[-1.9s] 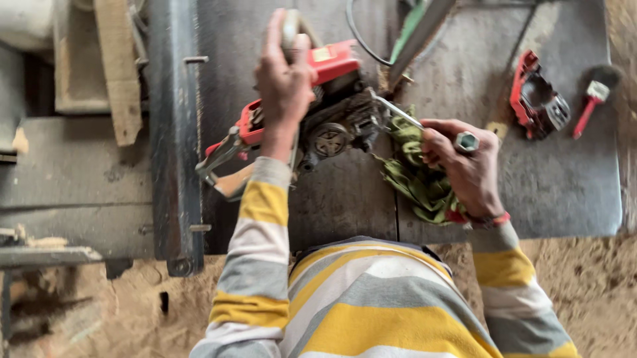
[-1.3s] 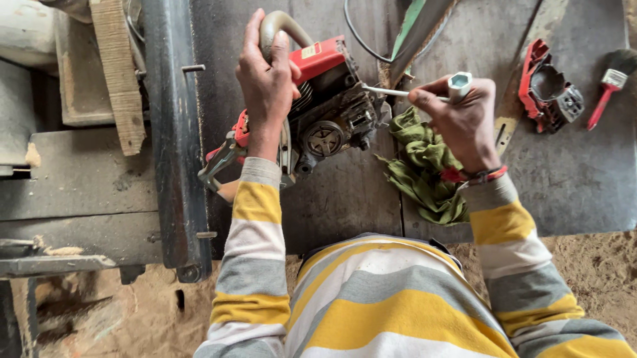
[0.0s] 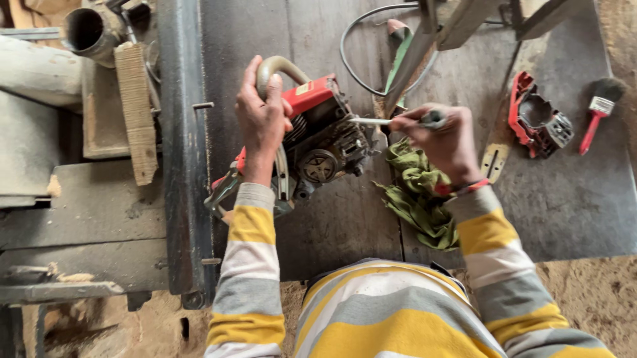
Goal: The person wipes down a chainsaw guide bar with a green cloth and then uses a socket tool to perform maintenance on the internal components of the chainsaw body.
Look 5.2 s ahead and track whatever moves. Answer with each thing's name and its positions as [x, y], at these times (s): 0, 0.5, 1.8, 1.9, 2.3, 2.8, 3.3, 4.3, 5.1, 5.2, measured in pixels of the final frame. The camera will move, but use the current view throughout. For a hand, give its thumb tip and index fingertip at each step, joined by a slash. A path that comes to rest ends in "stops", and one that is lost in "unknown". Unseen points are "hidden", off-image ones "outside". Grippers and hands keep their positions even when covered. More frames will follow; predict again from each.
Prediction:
metal socket wrench with screwdriver tip: [396, 122] [407, 121] [401, 120] [387, 128] [394, 126] [385, 139] [389, 150] [372, 154] [383, 153] [391, 148]
right hand: [394, 124]/[394, 120] [402, 121]/[404, 116] [391, 117]/[393, 117] [389, 121]/[391, 121] [388, 123]/[393, 126] [380, 138]/[384, 137] [389, 157]/[393, 157] [378, 173]/[376, 166] [388, 153]/[392, 154] [393, 151]/[396, 150]

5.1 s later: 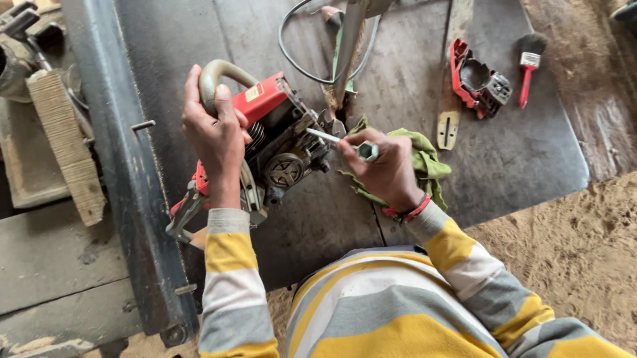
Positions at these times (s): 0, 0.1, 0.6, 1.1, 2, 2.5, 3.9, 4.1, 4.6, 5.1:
red and black chainsaw body: [269, 147] [269, 147] [267, 150] [267, 152] [260, 156] stops
metal socket wrench with screwdriver tip: [340, 141] [347, 134] [331, 128] [328, 126] [322, 132] [324, 136] [323, 131] [310, 143] [313, 139] [288, 156]
right hand: [345, 139]/[350, 140] [350, 136]/[352, 135] [331, 123]/[336, 126] [327, 122]/[333, 126] [349, 129]/[318, 128] [344, 135]/[321, 130] [319, 132]/[320, 131] [313, 139]/[314, 138] [313, 137]/[314, 136] [296, 157]/[298, 154]

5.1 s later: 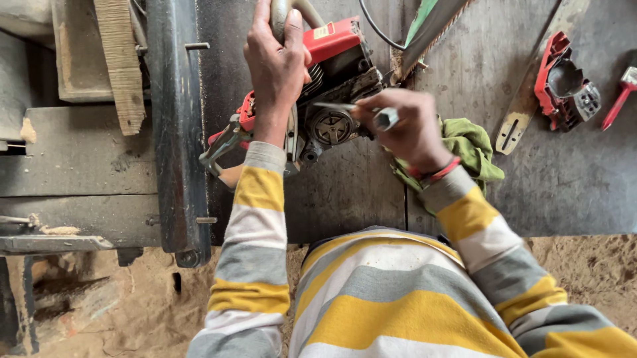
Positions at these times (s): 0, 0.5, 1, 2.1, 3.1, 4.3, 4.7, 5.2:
metal socket wrench with screwdriver tip: [354, 108] [353, 104] [342, 95] [406, 74] [407, 83] [384, 92] [393, 91] [360, 105]
right hand: [362, 112]/[365, 108] [357, 102]/[361, 98] [346, 96]/[355, 85] [398, 66]/[399, 68] [410, 73]/[420, 71] [394, 77]/[391, 74] [401, 81]/[399, 82] [383, 100]/[374, 98]

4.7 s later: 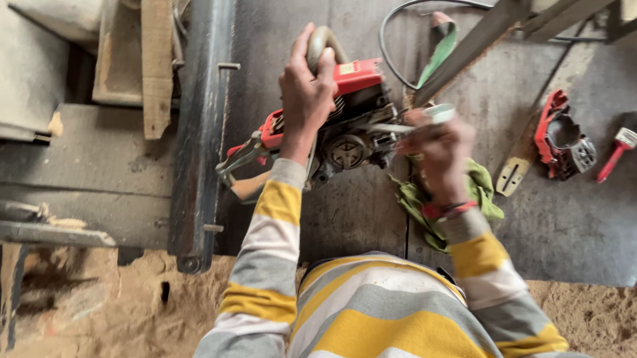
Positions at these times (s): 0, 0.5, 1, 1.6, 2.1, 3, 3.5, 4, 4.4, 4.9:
metal socket wrench with screwdriver tip: [408, 128] [377, 138] [425, 113] [400, 114] [402, 115] [412, 120] [416, 129] [400, 131] [399, 131] [413, 127]
right hand: [416, 120]/[414, 121] [398, 135]/[390, 133] [425, 116]/[421, 115] [402, 114]/[401, 111] [401, 119]/[402, 113] [409, 122]/[413, 122] [418, 127]/[421, 128] [398, 131]/[406, 134] [399, 134]/[409, 137] [415, 127]/[420, 133]

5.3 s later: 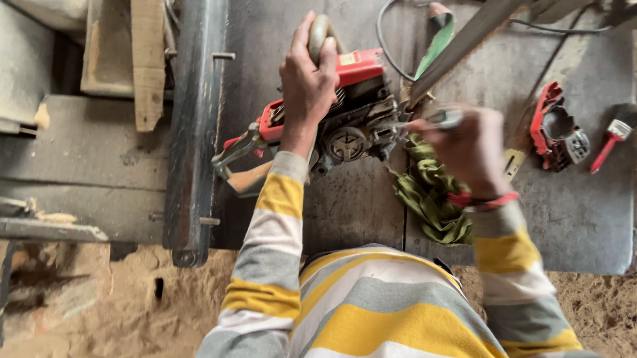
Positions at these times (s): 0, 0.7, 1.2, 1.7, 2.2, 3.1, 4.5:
red and black chainsaw body: [336, 119] [333, 114] [328, 111] [326, 113] [330, 109] [322, 103] [323, 100]
metal socket wrench with screwdriver tip: [416, 124] [442, 141] [409, 155] [424, 143] [425, 120] [414, 118] [431, 137]
left hand: [326, 43]/[309, 14] [312, 30]/[301, 8] [305, 25]/[293, 6] [303, 22]/[305, 17] [304, 20]/[295, 3] [294, 15]/outside [294, 13]/outside
right hand: [416, 122]/[423, 128] [438, 136]/[440, 137] [415, 158]/[420, 157] [426, 142]/[429, 142] [429, 123]/[431, 124] [417, 123]/[413, 126] [434, 134]/[436, 141]

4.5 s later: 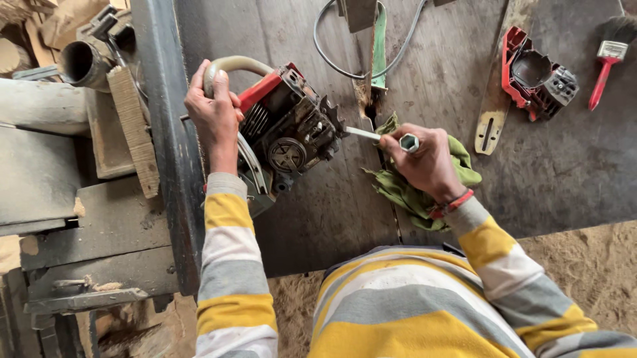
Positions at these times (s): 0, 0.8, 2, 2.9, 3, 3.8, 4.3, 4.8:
metal socket wrench with screwdriver tip: [381, 138] [367, 151] [377, 151] [363, 174] [364, 171] [366, 162] [371, 161] [363, 150]
right hand: [383, 135]/[389, 140] [374, 164]/[373, 153] [379, 151]/[376, 154] [367, 175]/[365, 174] [368, 175]/[366, 172] [367, 167]/[367, 162] [376, 162]/[377, 168] [367, 151]/[363, 154]

